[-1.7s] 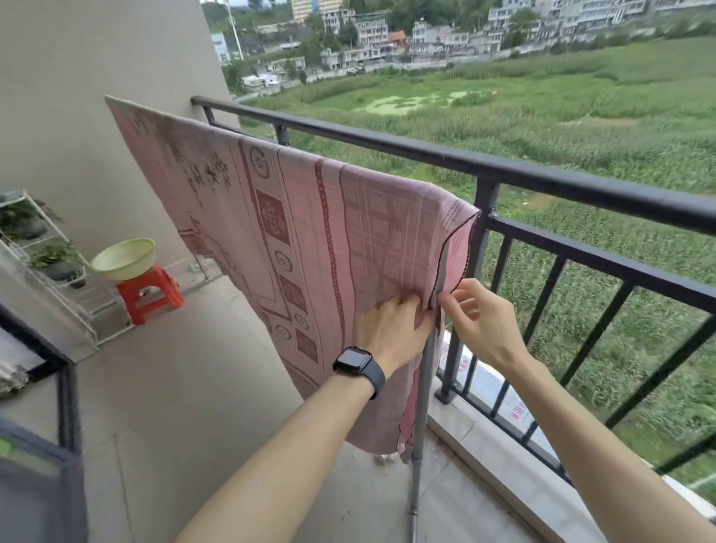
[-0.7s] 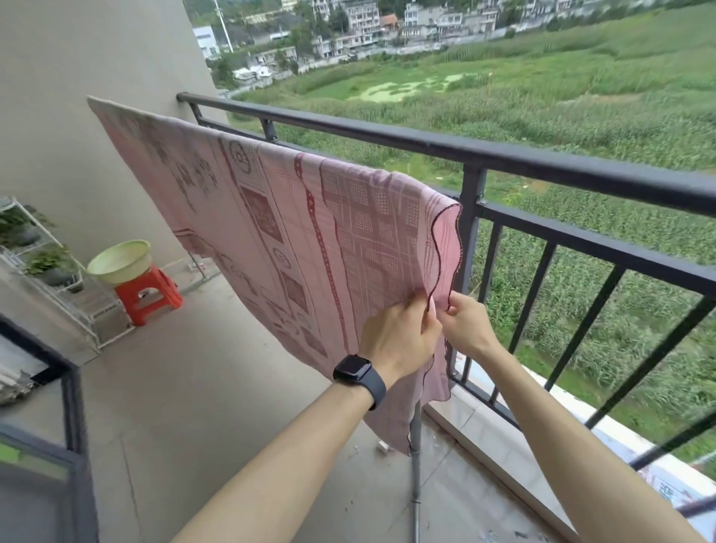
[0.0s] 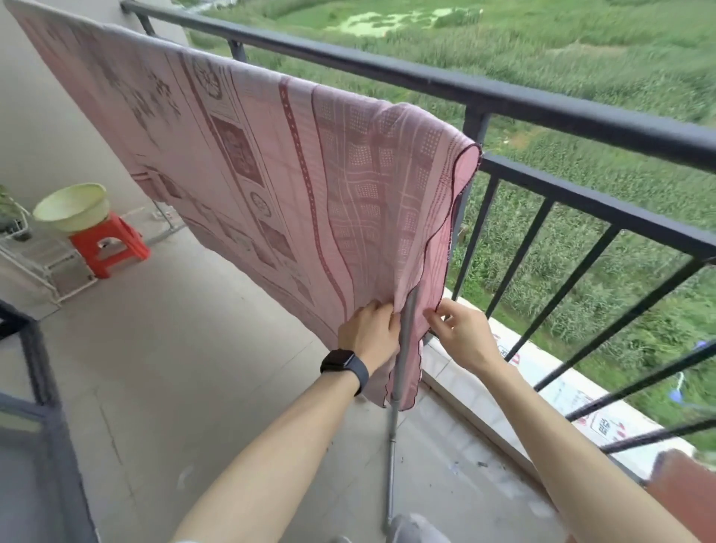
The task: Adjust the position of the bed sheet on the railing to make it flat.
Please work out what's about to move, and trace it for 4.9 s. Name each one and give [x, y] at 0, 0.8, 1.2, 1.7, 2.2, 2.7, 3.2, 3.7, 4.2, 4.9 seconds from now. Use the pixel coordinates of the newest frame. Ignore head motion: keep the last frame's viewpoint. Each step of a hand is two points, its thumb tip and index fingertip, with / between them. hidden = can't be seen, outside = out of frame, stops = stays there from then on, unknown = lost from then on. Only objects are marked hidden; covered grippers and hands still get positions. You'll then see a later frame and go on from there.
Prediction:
pink patterned bed sheet: [280, 190] [334, 210] [338, 209] [334, 194] [335, 204] [331, 167] stops
left hand: [396, 310]/[392, 316] [399, 353]/[395, 360] [437, 332]/[433, 341] [444, 327]/[440, 334] [388, 351]/[382, 330] [168, 358]/[155, 336] outside outside outside outside
right hand: [427, 312]/[433, 324] [420, 328]/[430, 333] [436, 332]/[450, 333] [445, 335]/[441, 339] [435, 351]/[435, 348] [225, 322]/[214, 311] outside outside outside outside

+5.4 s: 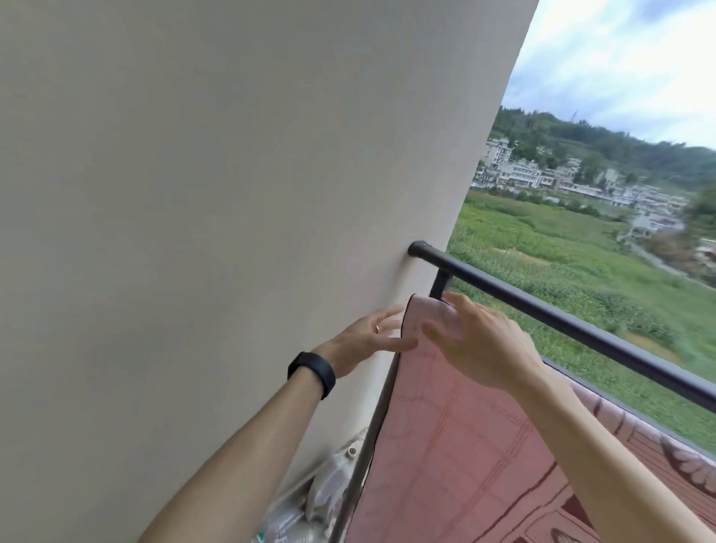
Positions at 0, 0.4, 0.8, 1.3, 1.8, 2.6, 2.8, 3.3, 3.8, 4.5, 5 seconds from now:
pink patterned bed sheet: [503, 459] [467, 435] [461, 422] [458, 452] [468, 478] [462, 458] [487, 485] outside outside outside outside
left hand: [420, 344]/[410, 312] [405, 343]/[406, 327] [391, 317]/[389, 304] [374, 384]/[371, 379] [343, 424]/[322, 439] [370, 324]/[376, 309] [405, 294]/[405, 292] [443, 314]/[445, 287] [467, 302]/[443, 321] [591, 374]/[544, 380] outside
right hand: [423, 319]/[440, 288] [406, 291]/[412, 296] [393, 279]/[405, 267] [399, 293]/[417, 304] [400, 297]/[418, 305] [432, 317]/[447, 305] [465, 334]/[476, 323] [545, 369]/[571, 366] [583, 364]/[615, 435] outside outside

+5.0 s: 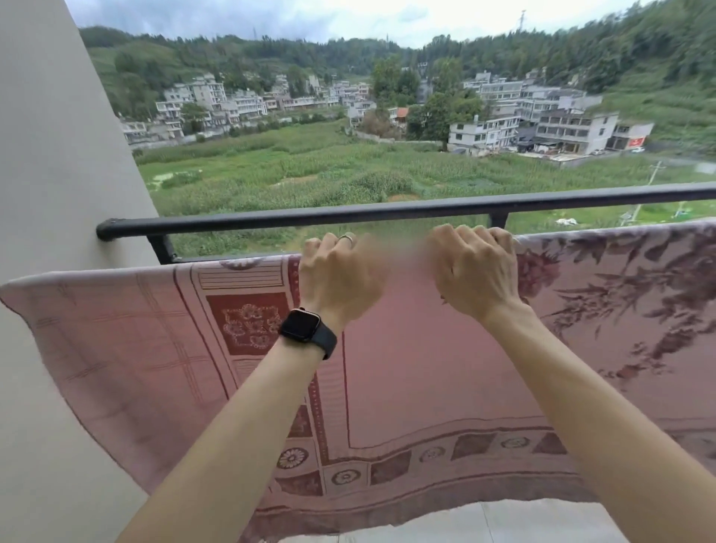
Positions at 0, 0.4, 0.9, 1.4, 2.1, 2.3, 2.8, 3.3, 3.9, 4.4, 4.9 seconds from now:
pink patterned bed sheet: [414, 375] [497, 375] [606, 345] [694, 325] outside outside outside outside outside outside outside
left hand: [375, 246]/[358, 257] [372, 236]/[357, 269] [588, 228]/[558, 249] [666, 187]/[630, 210] outside outside outside outside outside outside outside
right hand: [435, 236]/[443, 245] [640, 227]/[627, 240] [689, 224]/[669, 229] outside outside outside outside outside outside outside outside

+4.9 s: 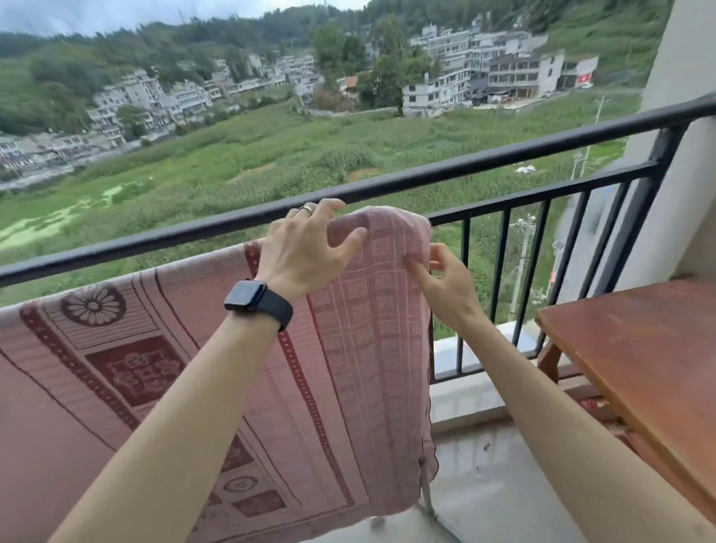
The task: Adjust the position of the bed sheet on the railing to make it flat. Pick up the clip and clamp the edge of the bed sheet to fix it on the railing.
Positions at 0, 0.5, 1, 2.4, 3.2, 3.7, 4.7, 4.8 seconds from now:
pink patterned bed sheet: [241, 392] [286, 345] [301, 346] [279, 355] [371, 293] stops
left hand: [362, 229]/[341, 208] [413, 203]/[406, 200] [428, 185]/[407, 189] [434, 184]/[426, 188] [576, 292]/[579, 284] [645, 412]/[652, 410] outside outside
right hand: [409, 255]/[410, 255] [412, 278]/[426, 262] [421, 306]/[423, 311] [428, 268]/[436, 269] [658, 324]/[651, 309] outside outside outside

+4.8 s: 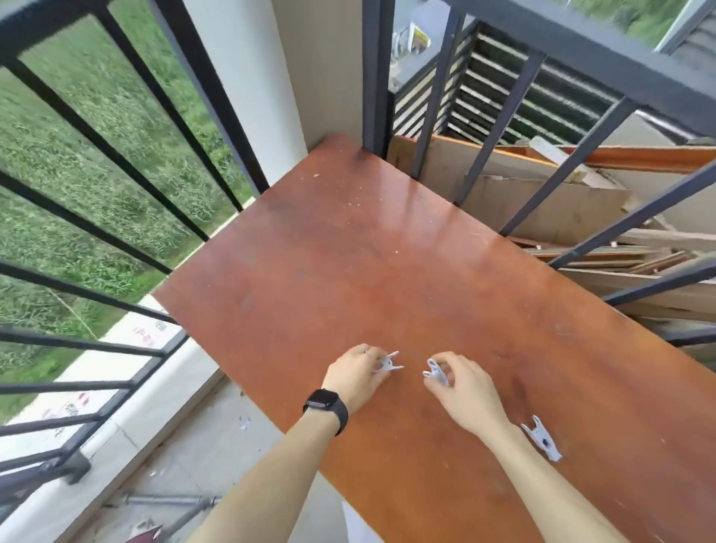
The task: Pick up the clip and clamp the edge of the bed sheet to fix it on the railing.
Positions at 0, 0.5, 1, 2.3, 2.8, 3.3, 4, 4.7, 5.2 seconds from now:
white plastic clip: [436, 373] [85, 490] hidden hidden hidden hidden hidden hidden hidden
white plastic clip: [387, 363] outside hidden hidden hidden hidden outside outside outside
left hand: [390, 366]/[385, 356] outside/[45, 532] unknown
right hand: [427, 380]/[431, 368] [119, 501]/[115, 464] unknown

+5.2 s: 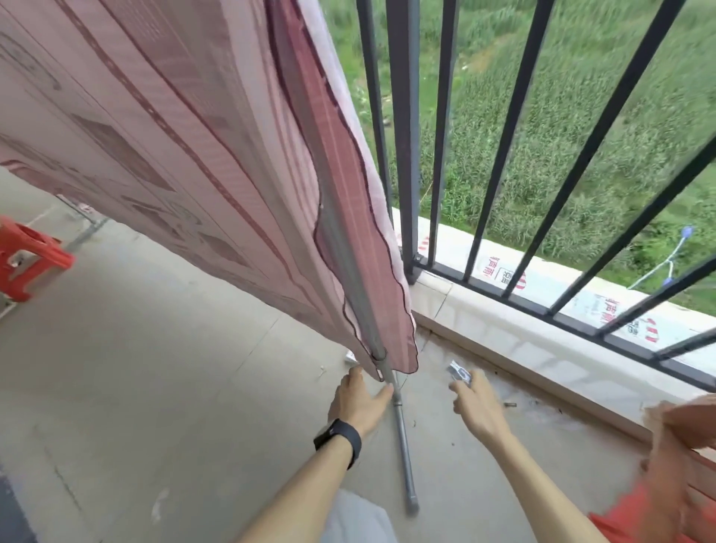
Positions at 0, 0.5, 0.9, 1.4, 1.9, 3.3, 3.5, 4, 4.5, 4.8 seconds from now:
pink patterned bed sheet: [213, 157] [252, 240] [259, 254] [259, 238] [230, 210] [230, 184] [230, 190] [231, 204] [247, 211] [250, 203]
white plastic clip: [460, 373] [415, 362] [410, 376] [411, 373] [414, 371] [429, 371] [428, 369] [419, 366] stops
left hand: [391, 383]/[366, 372] [378, 374]/[376, 382] [391, 386]/[390, 390] [370, 384]/[384, 373] [374, 360]/[378, 370] [403, 345]/[398, 351] [402, 346]/[398, 350] [401, 344]/[399, 350] [404, 345]/[402, 347] [405, 353]/[404, 352]
right hand: [453, 386]/[458, 388] [399, 364]/[409, 369] [395, 384]/[404, 385] [395, 380]/[404, 382] [402, 379]/[410, 382] [424, 378]/[431, 371] [426, 375]/[429, 359] [423, 373]/[428, 361] [409, 367]/[411, 351] [418, 372]/[422, 356]

